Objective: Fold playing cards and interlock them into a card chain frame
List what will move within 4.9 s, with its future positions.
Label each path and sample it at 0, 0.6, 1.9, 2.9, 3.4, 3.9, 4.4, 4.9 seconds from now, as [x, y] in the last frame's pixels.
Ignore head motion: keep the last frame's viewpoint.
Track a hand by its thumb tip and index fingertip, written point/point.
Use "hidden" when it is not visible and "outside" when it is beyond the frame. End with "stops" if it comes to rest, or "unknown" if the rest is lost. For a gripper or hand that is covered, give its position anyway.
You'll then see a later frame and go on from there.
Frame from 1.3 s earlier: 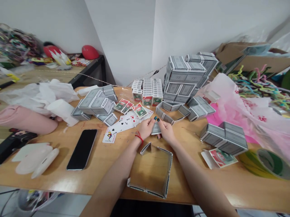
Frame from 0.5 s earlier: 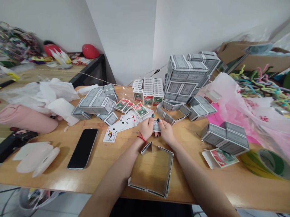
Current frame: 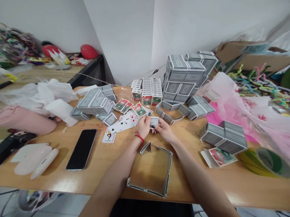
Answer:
spread of face-up playing cards: [126, 122] [126, 122] [126, 122] [126, 122] [126, 122] [125, 122] [133, 117] [131, 116]
left hand: [150, 115]/[151, 123] [151, 118]/[153, 125] [152, 118]/[151, 126] [154, 120]/[152, 129] [141, 116]/[140, 115] [139, 124]/[131, 116] [138, 123]/[130, 114] [139, 121]/[135, 118]
right hand: [154, 125]/[154, 124] [156, 121]/[155, 127] [159, 119]/[158, 129] [160, 119]/[158, 116] [158, 122]/[159, 115] [160, 122]/[157, 120] stops

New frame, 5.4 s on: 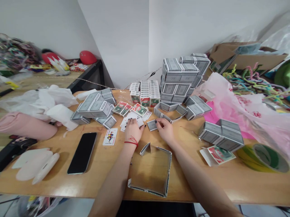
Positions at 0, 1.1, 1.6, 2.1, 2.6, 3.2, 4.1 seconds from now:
folded grey-backed playing card: [152, 125] [153, 126] [155, 126] [160, 128] [158, 128] [158, 125] [159, 123]
four of spades playing card: hidden [145, 119] [151, 122] [155, 124] [154, 122] [151, 120] [153, 122]
left hand: [143, 125]/[137, 121] [140, 123]/[146, 117] [146, 126]/[156, 120] [152, 131]/[162, 129] [156, 133]/[161, 129] [153, 126]/[147, 114] [147, 120]/[146, 120]

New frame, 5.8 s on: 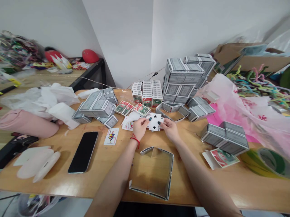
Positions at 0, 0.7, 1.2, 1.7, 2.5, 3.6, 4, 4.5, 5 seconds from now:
left hand: [150, 120]/[150, 122] [151, 121]/[151, 120] [151, 122]/[152, 120] [151, 122]/[152, 120] [151, 122]/[152, 121] [153, 125]/[155, 122] [155, 125]/[154, 125] [155, 124]/[153, 125] [151, 121]/[149, 127]
right hand: [159, 123]/[158, 120] [158, 123]/[158, 120] [158, 123]/[157, 120] [158, 123]/[157, 119] [158, 124]/[157, 121] [159, 123]/[159, 121] [158, 123]/[159, 121] [159, 124]/[160, 123] [156, 127]/[157, 127]

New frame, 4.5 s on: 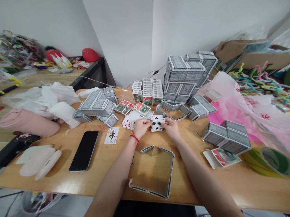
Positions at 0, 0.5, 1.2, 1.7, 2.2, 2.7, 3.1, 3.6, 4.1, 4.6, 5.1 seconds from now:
folded grey-backed playing card: [164, 122] [161, 124] [161, 124] [162, 124] [165, 121] [165, 121] [163, 122] [156, 127] [155, 127] [156, 120] [158, 124]
left hand: [155, 123]/[153, 124] [151, 120]/[150, 126] [150, 119]/[149, 127] [152, 119]/[149, 129] [155, 122]/[152, 128] [154, 122]/[154, 125] [152, 121]/[153, 118] [149, 120]/[150, 119] [151, 121]/[152, 122] [157, 126]/[158, 126] [153, 123]/[155, 120]
right hand: [159, 123]/[160, 122] [156, 126]/[157, 126] [156, 126]/[158, 126] [156, 125]/[158, 126] [161, 121]/[162, 121] [160, 121]/[160, 120] [159, 122]/[160, 122] [160, 121]/[156, 121] [160, 122]/[157, 122] [162, 122]/[160, 121] [161, 123]/[161, 116]

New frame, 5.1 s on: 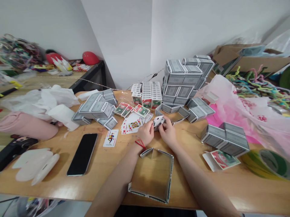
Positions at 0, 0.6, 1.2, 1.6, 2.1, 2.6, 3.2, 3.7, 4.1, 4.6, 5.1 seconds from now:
left hand: [152, 126]/[154, 122] [153, 126]/[154, 123] [152, 126]/[153, 123] [152, 126]/[154, 124] [154, 128]/[155, 127] [153, 127]/[155, 126] [155, 128]/[156, 128] [156, 128]/[156, 128] [154, 127]/[155, 126] [150, 123]/[151, 123] [152, 125]/[153, 124]
right hand: [160, 125]/[161, 118] [161, 124]/[161, 122] [161, 123]/[160, 121] [161, 123]/[161, 123] [162, 123]/[161, 120] [163, 123]/[160, 119] [164, 123]/[161, 119] [165, 122]/[162, 120] [165, 122]/[161, 121] [159, 125]/[157, 123] [161, 123]/[160, 127]

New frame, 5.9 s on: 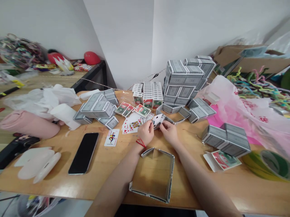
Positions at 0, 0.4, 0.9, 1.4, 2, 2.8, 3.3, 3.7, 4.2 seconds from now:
left hand: [152, 124]/[153, 123] [155, 126]/[155, 126] [158, 129]/[158, 130] [156, 127]/[156, 127] [157, 128]/[157, 129] [154, 124]/[154, 126] [154, 125]/[154, 128] [153, 124]/[153, 127] [151, 122]/[151, 125]

